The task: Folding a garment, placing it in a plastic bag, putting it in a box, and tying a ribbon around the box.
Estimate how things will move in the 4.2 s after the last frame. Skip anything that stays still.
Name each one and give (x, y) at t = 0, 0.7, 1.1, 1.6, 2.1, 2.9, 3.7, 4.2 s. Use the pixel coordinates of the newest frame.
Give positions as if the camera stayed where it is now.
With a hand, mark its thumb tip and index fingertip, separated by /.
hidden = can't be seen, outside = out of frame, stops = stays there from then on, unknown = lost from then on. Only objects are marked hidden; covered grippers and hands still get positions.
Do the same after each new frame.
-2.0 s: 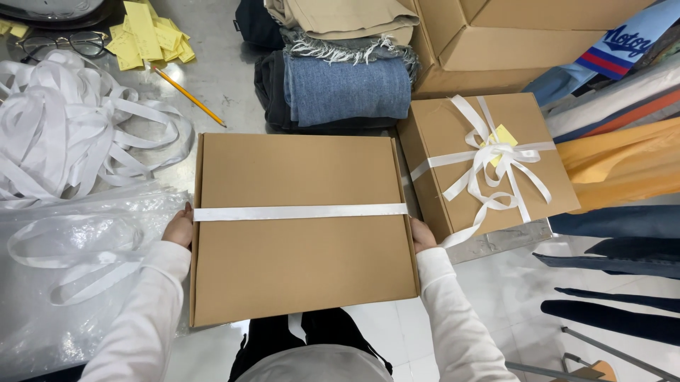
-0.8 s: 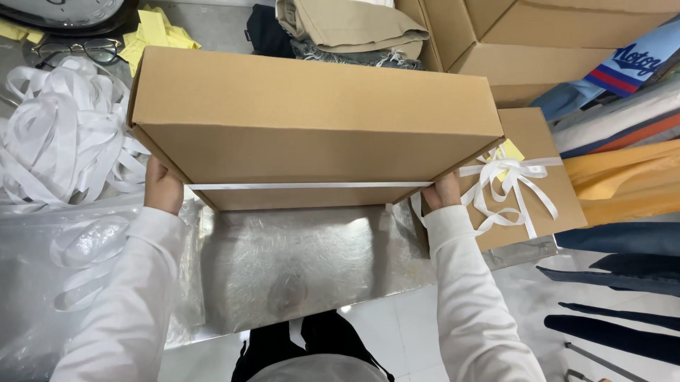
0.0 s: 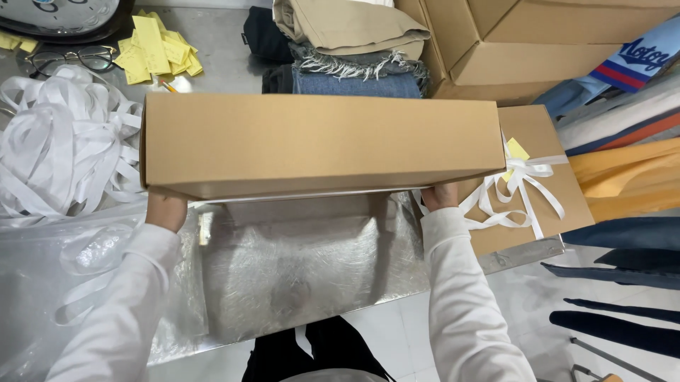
plain brown cardboard box: (322, 146) (335, 267) (338, 285) (317, 255) (316, 249) stops
long white ribbon: (313, 194) (107, 300) (120, 293) (97, 289) (95, 289) (154, 271) (182, 268) (191, 263)
left hand: (199, 175)/(206, 152) (195, 283)/(193, 289) (207, 311)/(198, 307) (194, 271)/(187, 278) (184, 261)/(175, 269) (83, 262)/(74, 252) (175, 263)/(161, 278) (169, 246)/(171, 245)
right hand: (424, 154)/(423, 154) (455, 225)/(455, 225) (458, 244)/(458, 245) (429, 237)/(433, 236) (437, 217)/(437, 221) (534, 180)/(546, 161) (413, 224)/(428, 219) (431, 206)/(429, 207)

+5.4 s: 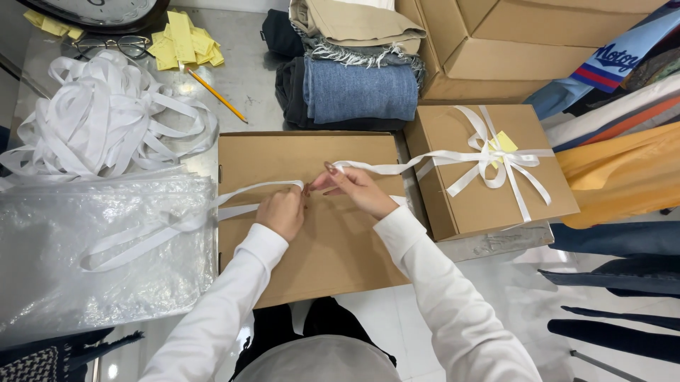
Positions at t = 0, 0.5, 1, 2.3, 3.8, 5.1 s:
long white ribbon: (292, 184) (299, 182) (312, 159) (307, 189) (319, 189) (318, 196)
left hand: (301, 200)/(296, 198) (304, 204)/(305, 205) (285, 172)/(292, 172) (299, 182)/(305, 206) (298, 184)/(307, 191) (304, 188)/(312, 195)
right hand: (332, 165)/(316, 178) (309, 152)/(286, 169) (358, 125)/(340, 129) (96, 200)/(100, 193) (450, 121)/(448, 127) (328, 187)/(321, 179)

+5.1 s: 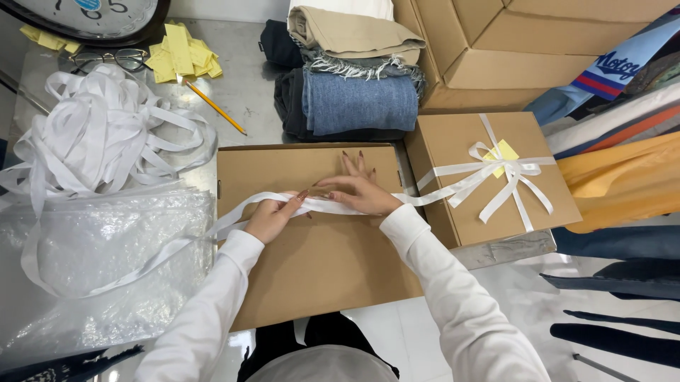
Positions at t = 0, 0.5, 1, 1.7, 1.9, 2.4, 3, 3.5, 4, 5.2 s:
left hand: (303, 197)/(311, 203) (297, 198)/(302, 203) (290, 205)/(291, 206) (294, 206)/(294, 206) (295, 208)/(295, 207) (300, 210)/(301, 208) (291, 193)/(292, 199) (290, 183)/(294, 189) (311, 181)/(313, 187) (126, 242)/(76, 260)
right hand: (327, 196)/(319, 187) (342, 191)/(348, 190) (371, 186)/(380, 185) (379, 187)/(387, 188) (384, 185)/(390, 187) (349, 180)/(345, 174) (335, 193)/(345, 193) (331, 200)/(342, 191) (331, 195)/(343, 185) (333, 187)/(352, 183)

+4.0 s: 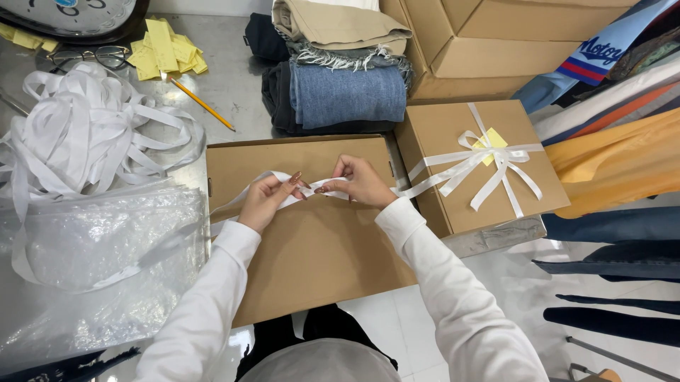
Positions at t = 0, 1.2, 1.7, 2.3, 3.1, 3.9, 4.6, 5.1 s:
plain brown cardboard box: (308, 223) (308, 223) (308, 223) (308, 223) (308, 223) (300, 222) (316, 238) (328, 243)
long white ribbon: (310, 189) (297, 194) (299, 194) (307, 195) (310, 193) (313, 211) (327, 225) (331, 228)
left hand: (300, 175)/(303, 181) (114, 244)/(63, 265) (292, 200)/(308, 209) (304, 191)/(311, 212) (261, 147)/(261, 157) (280, 145)/(273, 151) (258, 184)/(248, 193) (254, 200)/(246, 211)
right hand: (321, 189)/(333, 178) (323, 181)/(342, 176) (317, 187)/(332, 178) (322, 183)/(335, 177) (367, 215)/(368, 229) (352, 265)/(352, 288) (390, 256)/(389, 273) (399, 239)/(404, 256)

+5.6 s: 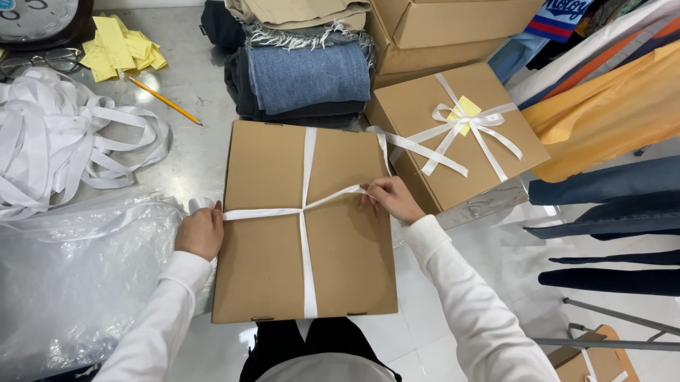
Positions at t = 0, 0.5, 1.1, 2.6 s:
long white ribbon: (303, 210) (305, 205) (311, 208) (316, 214)
left hand: (218, 209)/(213, 223) (211, 192)/(212, 206) (208, 198)/(205, 218) (226, 205)/(230, 219)
right hand: (363, 192)/(367, 208) (382, 205)/(397, 220) (393, 203)/(397, 214) (397, 202)/(393, 209)

